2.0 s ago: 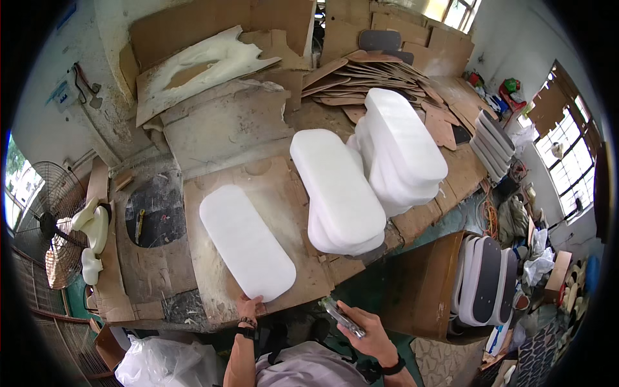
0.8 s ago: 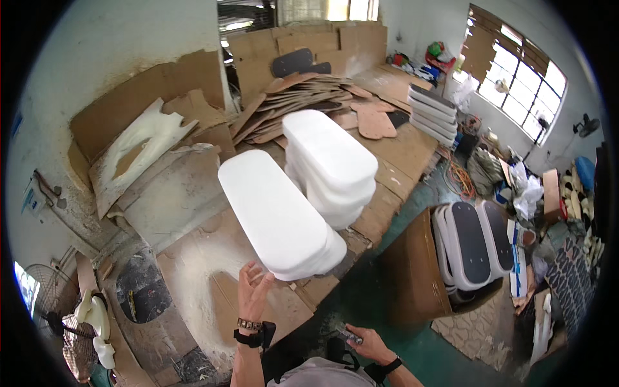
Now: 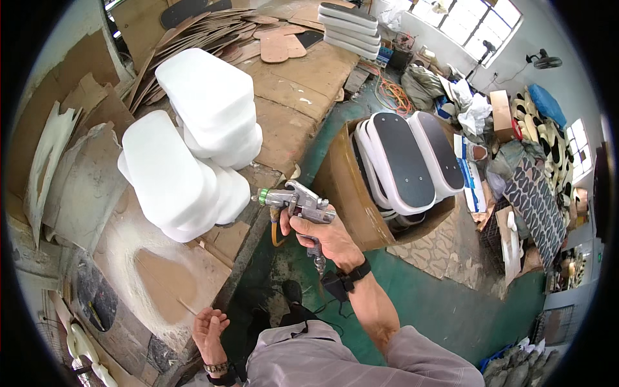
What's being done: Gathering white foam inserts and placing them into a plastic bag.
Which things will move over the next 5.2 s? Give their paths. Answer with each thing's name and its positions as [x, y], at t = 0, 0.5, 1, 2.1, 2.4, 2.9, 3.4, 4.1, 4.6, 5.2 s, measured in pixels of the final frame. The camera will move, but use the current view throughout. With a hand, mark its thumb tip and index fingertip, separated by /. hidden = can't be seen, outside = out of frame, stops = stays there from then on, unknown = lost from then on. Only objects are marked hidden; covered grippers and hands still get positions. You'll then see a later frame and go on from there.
metal spray gun with hose: [298, 202] [260, 300] [172, 368] outside outside hidden [105, 370] outside stops
left hand: [213, 316]/[210, 309] [219, 328]/[215, 319] [202, 374]/[197, 363] outside unknown
right hand: [293, 217]/[284, 215] [268, 265]/[258, 237] [194, 354]/[168, 327] [152, 382]/[128, 365] [147, 382]/[125, 368] [130, 372]/[115, 365] [126, 301]/[112, 290] [184, 366]/[165, 359] [182, 357]/[162, 347] [195, 376]/[178, 373]

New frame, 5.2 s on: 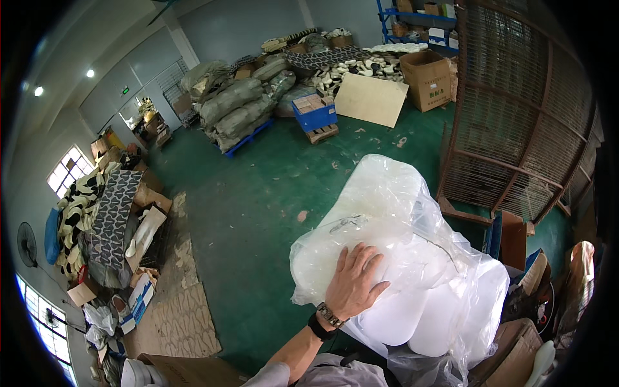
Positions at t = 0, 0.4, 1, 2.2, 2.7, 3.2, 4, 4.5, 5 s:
left hand: [387, 283]/[379, 256] [386, 284]/[381, 260] [380, 271]/[381, 248] [391, 282]/[387, 255] stops
right hand: [434, 378]/[457, 371] outside outside outside outside outside outside outside [403, 313]/[407, 300]

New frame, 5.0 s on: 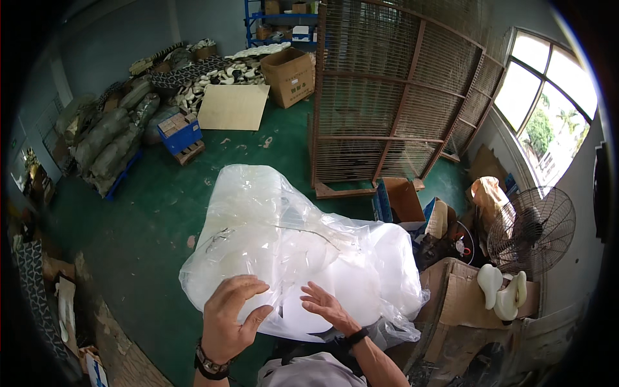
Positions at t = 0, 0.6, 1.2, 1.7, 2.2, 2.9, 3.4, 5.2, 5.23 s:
large clear plastic bag of foam pads: [302, 259] [301, 261] [289, 264] [292, 267] [296, 267] [290, 272] [284, 273] [296, 253] [297, 253]
stack of white foam pads: [242, 271] [242, 271] [242, 271] [242, 271] [242, 271] [242, 271] [242, 271] [272, 285] [273, 285]
left hand: [275, 308]/[263, 290] [260, 302]/[254, 300] [264, 320]/[234, 298] [236, 310]/[234, 303] [235, 296]/[231, 290] [201, 293]/[201, 281] [183, 291]/[182, 279] [212, 292]/[206, 276] [212, 292]/[207, 276]
right hand: [306, 300]/[305, 287] [303, 291]/[298, 289] [258, 339]/[253, 331] [263, 347]/[262, 332] [317, 346]/[315, 340] [330, 343]/[327, 341] [341, 352]/[341, 354] [288, 318]/[259, 308] [289, 319]/[259, 309]

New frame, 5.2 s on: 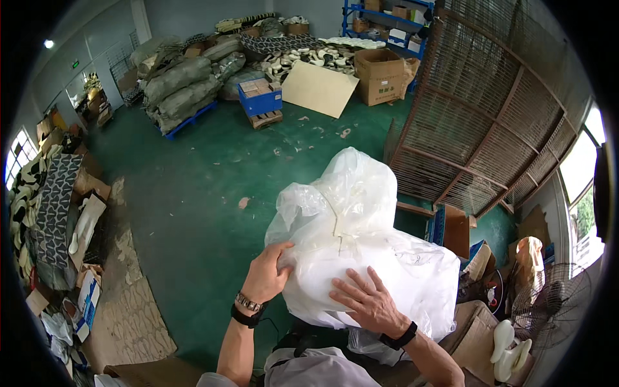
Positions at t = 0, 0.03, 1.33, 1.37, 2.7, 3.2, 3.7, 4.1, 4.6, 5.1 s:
large clear plastic bag of foam pads: [360, 250] [361, 250] [372, 285] stops
stack of white foam pads: [337, 274] [337, 274] [339, 273] [335, 271] [374, 323] [386, 356] outside outside outside outside
left hand: [287, 264]/[289, 247] [286, 265]/[289, 247] [291, 263]/[298, 257] [288, 263]/[296, 258] [312, 343]/[317, 335] outside/[335, 384] outside outside outside outside
right hand: [348, 311]/[330, 294] [349, 311]/[331, 295] [380, 288]/[376, 279] [378, 287]/[375, 278] [428, 339]/[421, 327] outside outside unknown

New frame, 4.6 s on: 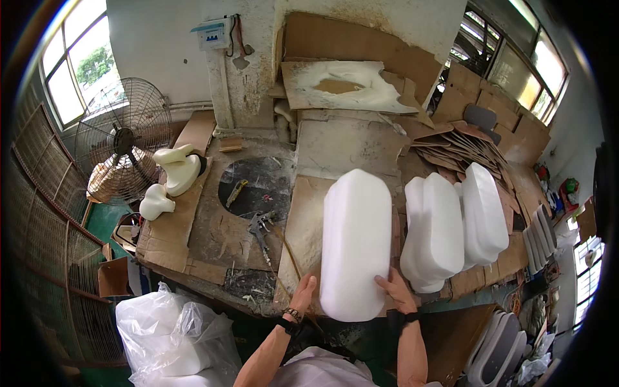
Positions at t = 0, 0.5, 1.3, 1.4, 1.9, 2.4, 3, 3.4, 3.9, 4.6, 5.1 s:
stack of white foam pads: [356, 245] [353, 254] [349, 262] stops
white oblong foam pad: [189, 381] [189, 381] [189, 381] outside outside outside outside outside [184, 368] [352, 235] [354, 250]
left hand: [314, 276]/[310, 273] [332, 289]/[321, 281] outside outside outside outside outside outside outside [331, 315]/[313, 291] [315, 306]/[309, 296]
right hand: [377, 277]/[379, 266] [372, 278]/[373, 278] [294, 318]/[288, 305] [287, 328]/[283, 315] [267, 342]/[263, 328] [256, 345]/[254, 334] [302, 366]/[305, 365] [314, 365]/[314, 361] [275, 350]/[258, 334] [397, 294]/[393, 269] [387, 279]/[397, 258]

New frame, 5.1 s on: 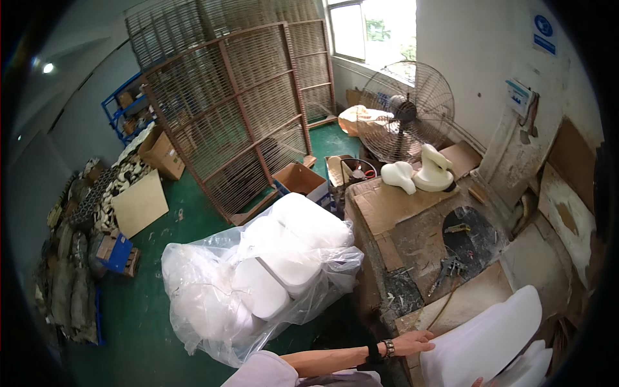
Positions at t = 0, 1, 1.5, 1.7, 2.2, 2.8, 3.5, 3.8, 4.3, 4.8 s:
large clear plastic bag of foam pads: [256, 276] [235, 279] [240, 280] [241, 279] [248, 279] [261, 277] [264, 273] [304, 251] stops
left hand: [434, 345]/[431, 337] [202, 305]/[191, 293] [234, 314]/[221, 295] [234, 312]/[224, 295] [234, 312]/[224, 295] [232, 309]/[220, 294] [240, 295]/[232, 283] [340, 295]/[342, 286] [396, 310]/[396, 308] [318, 305]/[311, 311]
right hand: [469, 383]/[489, 376] outside/[360, 378] [296, 368]/[307, 358] [287, 366]/[292, 354] [279, 370]/[290, 362] [312, 376]/[319, 365] [372, 371]/[380, 361] [376, 380]/[385, 373] outside outside

